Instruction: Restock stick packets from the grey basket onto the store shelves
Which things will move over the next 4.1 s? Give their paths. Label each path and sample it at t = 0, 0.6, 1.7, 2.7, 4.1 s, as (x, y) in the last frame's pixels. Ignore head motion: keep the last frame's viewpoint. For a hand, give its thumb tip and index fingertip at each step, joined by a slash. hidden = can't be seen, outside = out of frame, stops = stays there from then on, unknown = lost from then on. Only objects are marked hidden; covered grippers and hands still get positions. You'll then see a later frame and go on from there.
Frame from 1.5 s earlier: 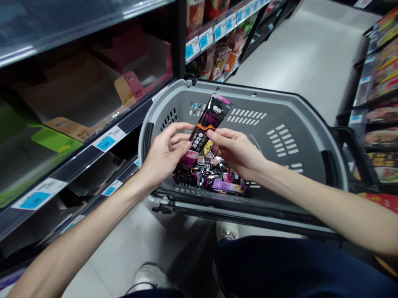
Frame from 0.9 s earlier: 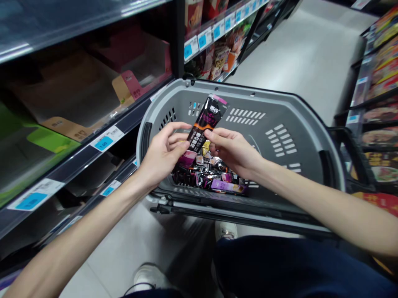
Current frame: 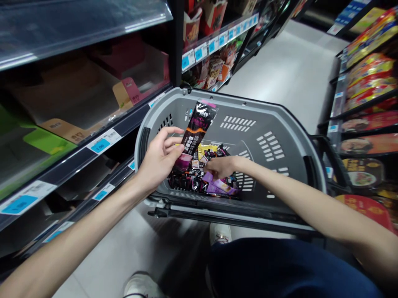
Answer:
black and magenta stick packet: (195, 133) (179, 127) (178, 128) (179, 127) (196, 139)
lilac stick packet: (219, 185) (206, 141) (208, 142) (230, 145) (195, 161)
left hand: (187, 146)/(183, 133) (181, 143)/(186, 137) (185, 146)/(186, 136) (184, 146)/(186, 136) (203, 161)/(204, 162)
right hand: (217, 180)/(211, 178) (210, 127)/(209, 126) (209, 129)/(217, 130) (222, 124)/(223, 123) (201, 152)/(197, 150)

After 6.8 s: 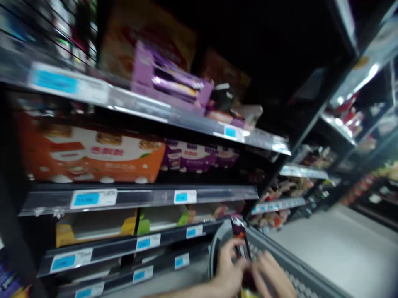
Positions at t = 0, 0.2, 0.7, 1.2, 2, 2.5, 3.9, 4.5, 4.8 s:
black and magenta stick packet: (241, 240) (242, 240) (262, 263) (270, 266) (281, 282) (283, 286) (275, 290) (278, 287) (277, 291)
left hand: (248, 257)/(246, 243) (244, 258)/(244, 239) (264, 283)/(264, 263) (267, 297)/(268, 276) outside/(273, 291) outside/(272, 291) (271, 297)/(265, 288) outside/(266, 289) outside/(267, 293)

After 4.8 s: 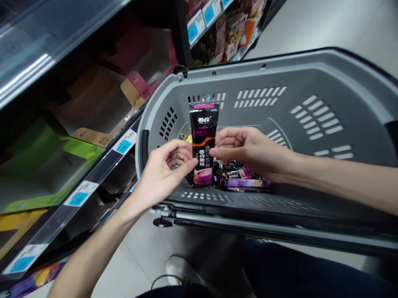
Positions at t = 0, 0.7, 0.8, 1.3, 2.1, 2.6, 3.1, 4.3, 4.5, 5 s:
black and magenta stick packet: (203, 143) (206, 152) (206, 152) (207, 153) (208, 144) (190, 129) (195, 130) (188, 125) stops
lilac stick packet: (249, 184) (249, 184) (249, 184) (249, 184) (249, 184) (249, 184) hidden (210, 165) (209, 163) (209, 161)
left hand: (200, 162)/(195, 154) (205, 164)/(197, 150) (205, 165)/(198, 150) (204, 162)/(196, 148) (208, 167)/(204, 151) (200, 155)/(194, 143) (202, 157)/(197, 146) (197, 148)/(190, 141) (197, 148)/(191, 141) (199, 150)/(191, 144)
right hand: (209, 156)/(216, 146) (208, 164)/(211, 151) (207, 165)/(212, 153) (206, 163)/(214, 157) (206, 160)/(210, 156) (239, 182)/(234, 187) (243, 185)/(238, 191) (208, 150)/(213, 138) (204, 159)/(209, 143) (204, 192)/(201, 185)

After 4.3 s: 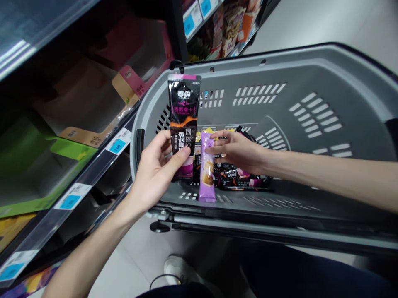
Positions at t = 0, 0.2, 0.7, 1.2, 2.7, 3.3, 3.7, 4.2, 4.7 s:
lilac stick packet: (208, 166) (207, 164) (207, 163) (209, 161) (212, 158) (215, 158) (215, 158) (213, 142) (211, 147)
right hand: (206, 150)/(211, 137) (201, 159)/(206, 142) (202, 194)/(198, 186) (203, 201)/(199, 190) (203, 204)/(198, 192) (204, 205)/(198, 193) (207, 204)/(195, 193) (206, 191)/(204, 180) (201, 140)/(215, 163)

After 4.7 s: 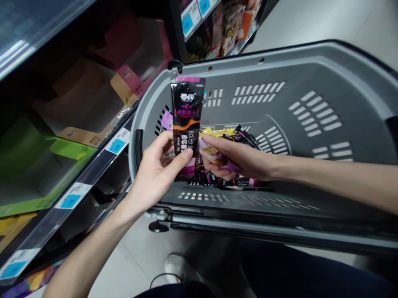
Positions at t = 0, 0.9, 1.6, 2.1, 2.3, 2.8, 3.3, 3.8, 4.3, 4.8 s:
black and magenta stick packet: (187, 127) (195, 135) (186, 139) (178, 139) (173, 134) (168, 130) stops
lilac stick packet: (205, 147) (199, 145) (226, 104) (228, 103) (222, 110) (222, 120) stops
left hand: (195, 151)/(191, 141) (199, 157)/(197, 144) (192, 149)/(195, 137) (185, 140)/(189, 128) (179, 137)/(183, 125) (174, 136)/(178, 125) stops
right hand: (199, 140)/(213, 162) (196, 161)/(204, 154) (216, 108)/(225, 119) (217, 115)/(223, 122) (214, 123)/(225, 126) (209, 132)/(211, 129) (208, 131)/(213, 133) (210, 131)/(210, 129) (209, 132)/(214, 135) (209, 128)/(212, 127)

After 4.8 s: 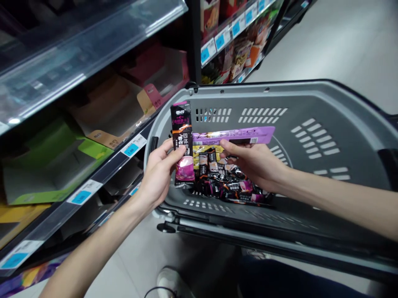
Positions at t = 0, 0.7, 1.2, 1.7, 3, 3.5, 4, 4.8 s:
black and magenta stick packet: (183, 141) (207, 156) (201, 150) (204, 155) hidden hidden (193, 165) (177, 151)
lilac stick packet: (233, 137) (254, 130) (233, 131) (233, 139) hidden hidden hidden hidden
left hand: (189, 145)/(192, 136) (207, 166)/(211, 158) (203, 162)/(205, 156) (204, 167)/(207, 163) unknown
right hand: (220, 142)/(222, 142) (224, 144)/(230, 143) (224, 135)/(220, 143) (227, 130)/(223, 143) unknown

